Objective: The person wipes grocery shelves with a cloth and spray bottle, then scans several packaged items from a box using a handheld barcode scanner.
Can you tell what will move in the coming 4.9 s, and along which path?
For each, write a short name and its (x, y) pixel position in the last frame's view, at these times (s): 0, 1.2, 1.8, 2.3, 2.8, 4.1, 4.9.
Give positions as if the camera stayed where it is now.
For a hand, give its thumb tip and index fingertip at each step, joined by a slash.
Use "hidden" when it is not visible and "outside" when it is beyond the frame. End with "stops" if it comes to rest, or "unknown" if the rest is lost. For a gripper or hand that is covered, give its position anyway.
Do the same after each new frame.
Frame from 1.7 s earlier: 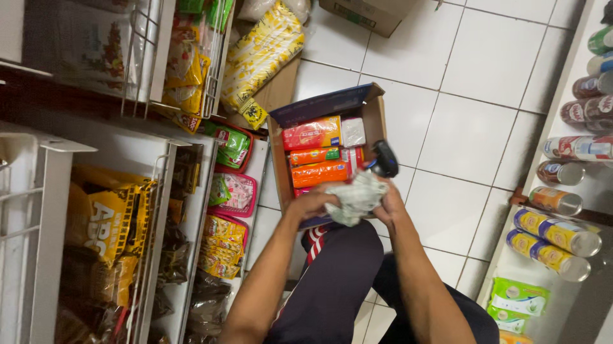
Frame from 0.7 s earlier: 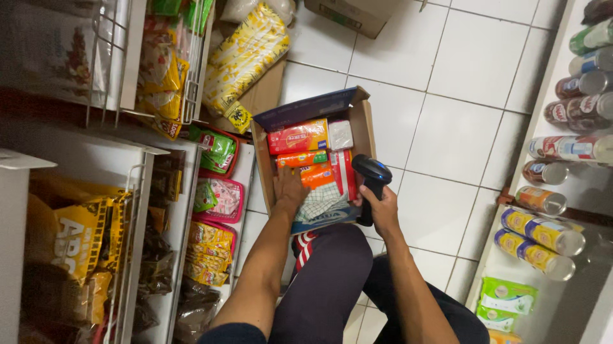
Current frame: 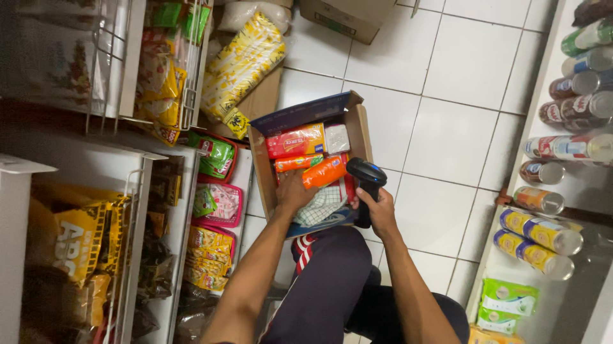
black handheld barcode scanner: (366, 178) (440, 329) outside outside outside outside outside
orange Nice tissue pack: (323, 173) outside outside outside outside outside outside
left hand: (316, 187)/(303, 167) outside/(347, 294) outside/(356, 338) outside/(356, 339) outside/(354, 332) outside/(357, 321) outside/(352, 323)
right hand: (358, 188)/(358, 188) outside/(413, 318) outside outside outside outside outside

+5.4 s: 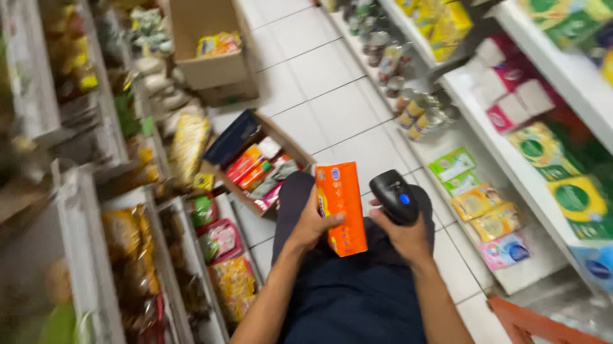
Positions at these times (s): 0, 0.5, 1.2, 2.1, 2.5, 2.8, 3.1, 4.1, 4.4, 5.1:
black handheld barcode scanner: (394, 197) (525, 252) outside outside outside outside outside (283, 142) (280, 141) (277, 146)
orange Nice tissue pack: (341, 208) (458, 217) outside outside outside outside outside hidden hidden hidden
left hand: (341, 212)/(328, 175) (445, 238)/(446, 179) outside outside outside outside (596, 224)/outside (236, 189)/(232, 182) (246, 198)/(244, 191) (247, 179)/(246, 175)
right hand: (367, 213)/(374, 195) (491, 250)/(502, 241) outside outside outside outside (588, 220)/(599, 210) (275, 154)/(276, 151) (272, 152)/(274, 149) (272, 156)/(278, 155)

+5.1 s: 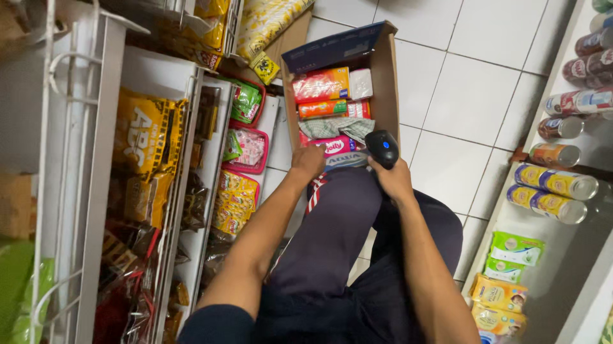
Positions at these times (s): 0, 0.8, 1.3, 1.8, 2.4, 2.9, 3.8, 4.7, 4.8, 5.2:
black handheld barcode scanner: (381, 149) (387, 147) (393, 143) (414, 146) (446, 218) (404, 267) (325, 278) (353, 227) (354, 220) (359, 208)
pink Jolly tissue pack: (330, 145) (340, 145) (336, 128) (336, 113) (382, 210) (332, 280) (261, 289) (291, 232) (292, 224) (297, 213)
left hand: (320, 157)/(321, 148) (338, 149)/(316, 138) (336, 147)/(318, 126) (323, 130)/(309, 113) (360, 223)/(348, 182) (314, 276)/(317, 227) (242, 274)/(265, 239) (289, 226)/(291, 201) (291, 219)/(291, 195) (296, 210)/(291, 184)
right hand: (369, 160)/(374, 158) (374, 157)/(381, 153) (379, 154)/(386, 150) (392, 153)/(399, 146) (397, 219)/(415, 198) (367, 276)/(380, 249) (290, 293)/(301, 273) (330, 234)/(333, 221) (333, 226)/(336, 213) (339, 214)/(342, 200)

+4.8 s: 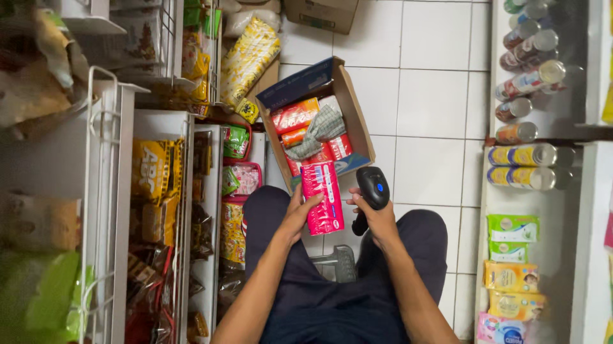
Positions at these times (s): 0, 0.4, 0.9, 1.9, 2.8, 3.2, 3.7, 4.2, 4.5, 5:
black handheld barcode scanner: (372, 190) (373, 183) (366, 190) (348, 168) (315, 132) (332, 125) (366, 135) (363, 198) (427, 210) (420, 262)
white and green checked cloth: (318, 133) (318, 133) (318, 133) (318, 133) (337, 123) (316, 140) (347, 141) (370, 157) (390, 178) (388, 212)
pink Jolly tissue pack: (322, 198) (324, 191) (320, 183) (306, 181) (299, 144) (291, 147) (310, 144) (330, 171) (358, 215) (349, 252)
left hand: (320, 195)/(315, 181) (323, 188)/(314, 172) (324, 185)/(312, 155) (307, 179)/(297, 170) (301, 144)/(287, 136) (293, 145)/(282, 139) (310, 139)/(296, 132) (335, 176)/(317, 151) (335, 201)/(343, 179) (340, 245)/(343, 206)
right hand: (356, 197)/(355, 189) (358, 189)/(358, 179) (360, 208)/(365, 195) (335, 175)/(337, 173) (308, 136)/(308, 136) (323, 129)/(324, 129) (347, 150)/(352, 135) (355, 215)/(360, 203) (391, 220)/(397, 211) (387, 264)/(409, 233)

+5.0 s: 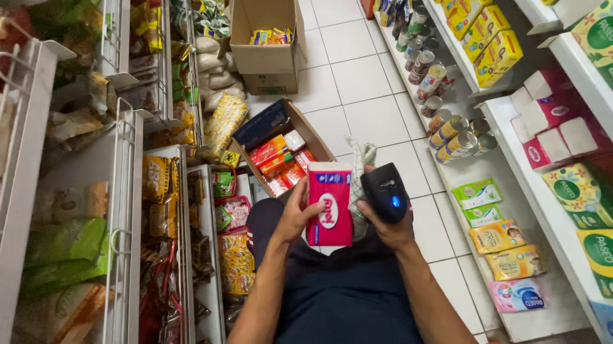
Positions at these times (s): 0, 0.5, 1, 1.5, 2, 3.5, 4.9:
black handheld barcode scanner: (385, 193) (373, 207) (391, 195) (437, 207) (459, 210) outside outside
white and green checked cloth: (360, 186) (344, 225) (365, 203) (391, 223) (391, 242) (514, 159) (578, 78)
pink Jolly tissue pack: (329, 205) (317, 198) (333, 202) (351, 186) (403, 184) (567, 113) outside
left hand: (320, 201)/(318, 175) (293, 188)/(306, 179) (314, 197)/(332, 184) (319, 186)/(363, 177) (372, 178)/(409, 177) (539, 94)/(536, 82) outside
right hand: (360, 203)/(371, 173) (348, 221)/(354, 201) (365, 209)/(373, 195) (405, 214)/(420, 197) (439, 214)/(434, 203) outside outside

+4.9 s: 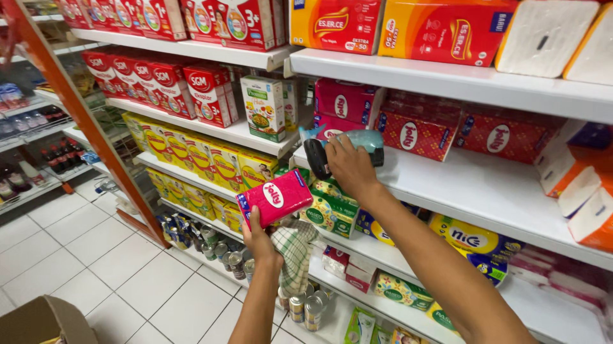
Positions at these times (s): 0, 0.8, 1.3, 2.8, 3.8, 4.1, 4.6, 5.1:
black handheld barcode scanner: (319, 159) (331, 156) (329, 155) (388, 178) (350, 163) (343, 174) (324, 245) (261, 329)
white and green checked cloth: (293, 253) (308, 251) (311, 251) (336, 235) (291, 321) stops
pink Jolly tissue pack: (275, 198) (294, 197) (308, 197) (343, 180) (336, 130) (335, 128) (335, 128) hidden
green translucent spray bottle: (361, 142) (378, 146) (380, 144) (464, 159) (464, 159) (464, 159) hidden hidden
left hand: (253, 209)/(255, 207) (272, 205)/(275, 204) (286, 198)/(287, 199) (308, 188)/(302, 187) (312, 151)/(304, 152) (314, 157)/(307, 151) (307, 249)/(306, 235) (273, 336)/(267, 330)
right hand: (333, 164)/(332, 150) (351, 162)/(343, 143) (349, 161)/(342, 145) (374, 193)/(389, 182) (344, 178)/(353, 156) (337, 186)/(347, 163) (307, 254)/(312, 240) outside/(276, 321)

